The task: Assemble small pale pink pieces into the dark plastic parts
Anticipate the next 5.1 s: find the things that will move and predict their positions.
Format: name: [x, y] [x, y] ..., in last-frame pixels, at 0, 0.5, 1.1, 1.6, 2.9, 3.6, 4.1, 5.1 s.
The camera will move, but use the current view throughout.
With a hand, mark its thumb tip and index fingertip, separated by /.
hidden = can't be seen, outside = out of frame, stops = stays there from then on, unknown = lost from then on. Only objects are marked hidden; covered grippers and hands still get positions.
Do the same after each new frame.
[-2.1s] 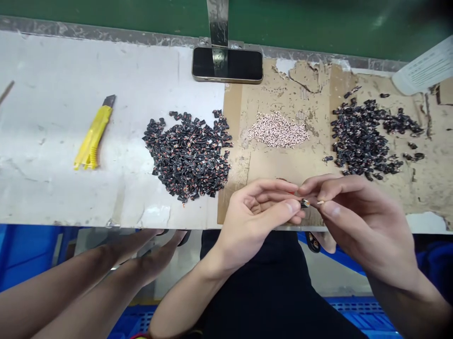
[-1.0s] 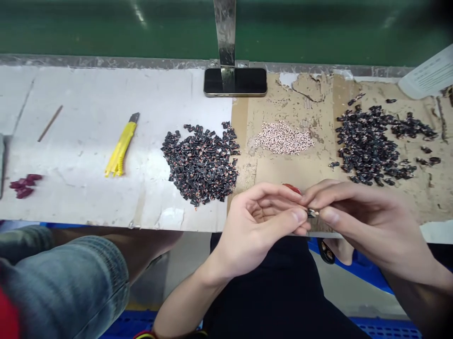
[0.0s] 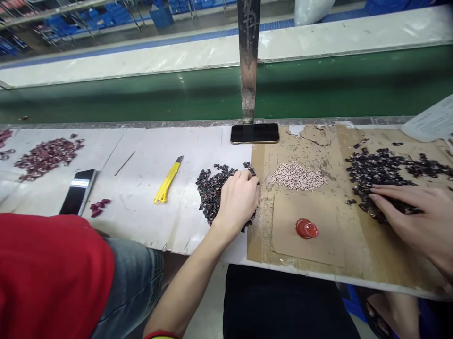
small dark plastic part: hidden hidden hidden hidden [284, 226] [283, 225] [318, 237] [319, 238]
small pale pink piece: hidden hidden hidden hidden [333, 231] [327, 237] [329, 238] [324, 241]
left hand: [255, 184]/[259, 187] [251, 180]/[255, 182] [268, 192]/[268, 189] [322, 222]/[331, 217] [292, 230]/[290, 221] [281, 229]/[288, 224] [318, 240]/[317, 232] [319, 242]/[317, 240]
right hand: [379, 193]/[375, 191] [279, 178]/[274, 179] [304, 177]/[302, 175] [323, 226]/[331, 209] [333, 234]/[332, 235] [329, 239]/[327, 239] [329, 239]/[329, 243] [320, 242]/[321, 245]

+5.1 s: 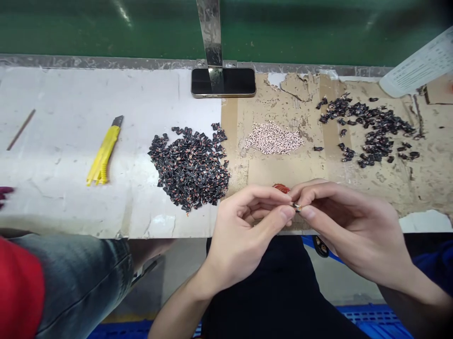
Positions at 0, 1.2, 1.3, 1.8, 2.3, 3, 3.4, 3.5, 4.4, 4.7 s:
small dark plastic part: [294, 206] [294, 209] [289, 209] [284, 204] [281, 203] [280, 196] [263, 190] [256, 188] [262, 191] hidden
small pale pink piece: [299, 208] [364, 193] [360, 191] [352, 195] [342, 206] [323, 227] [317, 215] [316, 213] [308, 196] [306, 199]
left hand: [295, 210]/[293, 209] [304, 210]/[288, 194] [304, 211]/[287, 194] [294, 209]/[287, 196] [280, 200]/[273, 192] [277, 195]/[263, 198] [262, 188]/[247, 200] [259, 185]/[244, 194] [266, 190]/[266, 188] [288, 205]/[306, 200]
right hand: [295, 210]/[297, 213] [351, 187]/[366, 189] [356, 189]/[367, 189] [345, 200]/[362, 198] [302, 234]/[307, 243] [319, 225]/[339, 240] [297, 235]/[295, 247] [300, 237]/[297, 249] [303, 199]/[310, 196] [302, 202]/[307, 196]

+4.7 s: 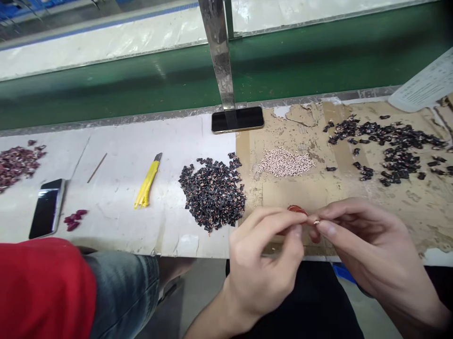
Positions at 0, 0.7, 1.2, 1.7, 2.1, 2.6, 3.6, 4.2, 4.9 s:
small dark plastic part: hidden hidden hidden [260, 223] [255, 217] [270, 220] [302, 234] [305, 233] [309, 234]
small pale pink piece: [316, 222] [310, 225] [311, 229] [315, 225] [307, 222] [320, 223] [313, 236] stops
left hand: [298, 229]/[313, 224] [304, 226]/[311, 234] [301, 229]/[310, 233] [269, 227]/[263, 211] [262, 223]/[257, 209] [267, 222]/[278, 217] [304, 234]/[298, 232] [301, 231]/[298, 228] [308, 231]/[303, 231]
right hand: [314, 226]/[317, 219] [309, 227]/[312, 225] [310, 229]/[314, 236] [322, 225]/[319, 225] [315, 224]/[310, 222] [320, 224]/[321, 226] [315, 238]/[313, 239] [311, 237]/[311, 226] [314, 233]/[309, 229]

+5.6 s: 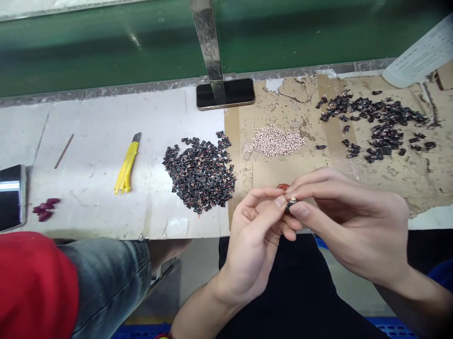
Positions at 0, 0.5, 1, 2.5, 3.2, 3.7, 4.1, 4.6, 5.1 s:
small dark plastic part: [291, 203] [350, 154] hidden hidden hidden hidden hidden hidden hidden
small dark plastic part: hidden hidden hidden hidden hidden hidden [259, 183] [263, 184] [306, 202]
small pale pink piece: hidden hidden hidden [299, 165] [297, 172] [300, 188] [298, 197] [295, 198] [312, 200]
left hand: [289, 194]/[284, 195] [229, 178]/[232, 170] [229, 166]/[234, 171] [293, 176]/[302, 171] [290, 176]/[296, 172] [293, 192]/[301, 193] [253, 193]/[259, 178] [256, 194]/[259, 186] [300, 208]/[299, 199]
right hand: [286, 202]/[287, 202] [355, 152]/[353, 154] [280, 146]/[278, 142] [301, 166]/[303, 160] [296, 176]/[302, 165] [300, 188]/[299, 190] [304, 198]/[302, 198] [301, 199]/[298, 198] [312, 198]/[313, 202]

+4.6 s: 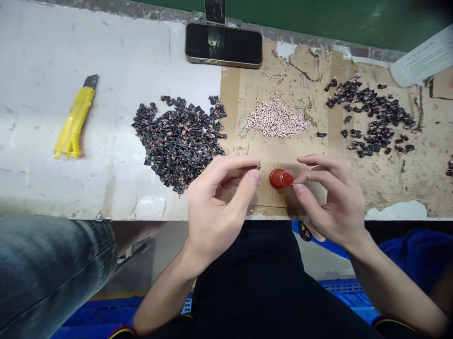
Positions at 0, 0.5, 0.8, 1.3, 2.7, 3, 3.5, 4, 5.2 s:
small dark plastic part: [258, 167] [299, 190] [298, 192] [302, 192] hidden [337, 139] stops
small pale pink piece: [292, 185] [323, 187] [318, 191] [323, 193] hidden hidden hidden hidden hidden
small dark plastic part: hidden hidden hidden hidden hidden [214, 109] [234, 124] hidden hidden
small pale pink piece: hidden hidden hidden hidden hidden hidden hidden [316, 115] [312, 185]
left hand: [255, 175]/[262, 166] [306, 195]/[308, 184] [310, 197]/[305, 186] [311, 198]/[316, 187] [212, 106]/[223, 110] [212, 110]/[213, 110] [232, 125]/[240, 120] [302, 142]/[292, 144] [309, 187]/[313, 192]
right hand: [297, 186]/[296, 185] [323, 185]/[324, 189] [317, 188]/[319, 195] [328, 188]/[323, 187] [300, 123]/[293, 120] [277, 123]/[267, 129] [285, 114]/[271, 117] [319, 115]/[319, 109] [313, 185]/[314, 189]

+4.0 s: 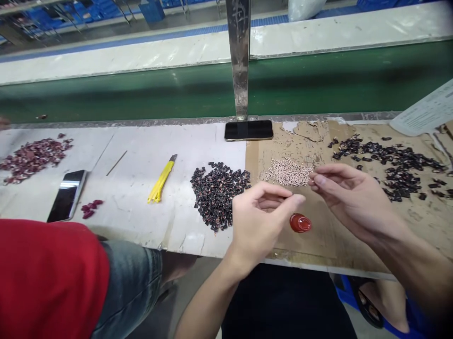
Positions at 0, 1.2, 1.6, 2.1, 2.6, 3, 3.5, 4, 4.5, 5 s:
small dark plastic part: hidden hidden hidden [270, 212] [311, 230] [312, 232] [311, 231] [320, 229] hidden hidden
small pale pink piece: [312, 176] [318, 230] [318, 230] [310, 229] [324, 230] [317, 232] [315, 231] hidden hidden hidden
left hand: [300, 197]/[294, 199] [316, 231]/[320, 236] [291, 222]/[290, 218] [271, 216]/[273, 211] [316, 236]/[310, 227] [317, 239]/[310, 230] [312, 231]/[303, 224] [334, 230]/[308, 221] [246, 184]/[249, 180] [243, 179]/[247, 177]
right hand: [313, 177]/[315, 171] [320, 230]/[317, 232] [321, 231]/[320, 232] [315, 230]/[312, 230] [324, 229]/[325, 235] [316, 232]/[319, 237] [312, 232]/[314, 223] [316, 234]/[319, 230] [340, 190]/[339, 189] [291, 178]/[286, 178]

